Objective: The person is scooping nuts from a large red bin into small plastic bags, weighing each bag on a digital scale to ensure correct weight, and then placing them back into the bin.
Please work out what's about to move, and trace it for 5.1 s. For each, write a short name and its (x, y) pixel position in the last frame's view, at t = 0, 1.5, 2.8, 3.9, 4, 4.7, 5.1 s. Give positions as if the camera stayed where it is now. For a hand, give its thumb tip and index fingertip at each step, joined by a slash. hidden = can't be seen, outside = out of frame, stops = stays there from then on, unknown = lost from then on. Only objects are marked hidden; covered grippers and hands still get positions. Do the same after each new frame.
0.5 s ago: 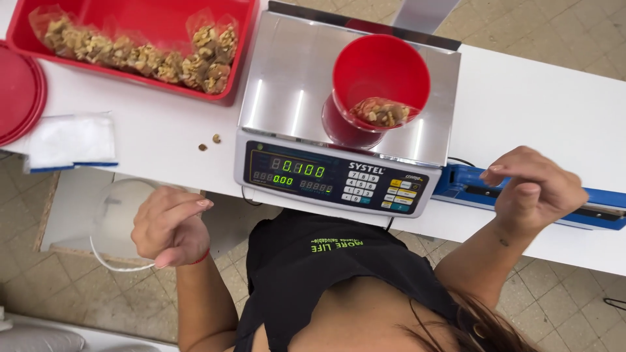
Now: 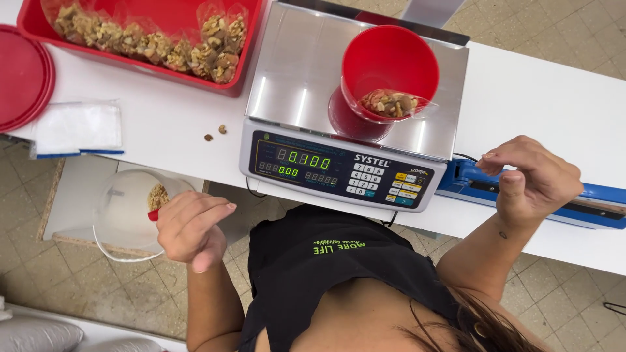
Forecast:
red rectangular plastic bin: (145, 29) (145, 29) outside (50, 32) (39, 63) (256, 261) (520, 307)
small clear bag of nuts: (389, 103) outside (181, 20) (125, 64) (121, 86) (321, 299) outside
left hand: (200, 270)/(230, 208) outside (135, 64)/(148, 74) (33, 121)/(58, 136) (25, 152)/(54, 169) outside outside
right hand: (508, 170)/(491, 157) outside outside outside outside (376, 162)/(374, 140) outside

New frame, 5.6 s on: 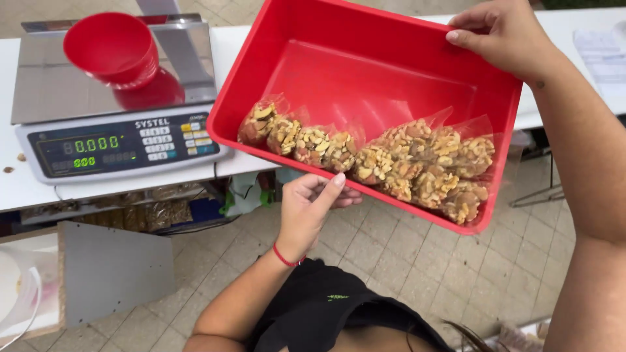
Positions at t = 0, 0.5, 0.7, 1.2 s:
red rectangular plastic bin: (367, 108) (350, 9) outside (297, 4)
small clear bag of nuts: (406, 140) (391, 31) (373, 9) outside
left hand: (343, 178)/(348, 190) (350, 76)/(356, 75) (330, 39)/(344, 44) (308, 40)/(320, 37)
right hand: (451, 34)/(447, 31) outside outside outside

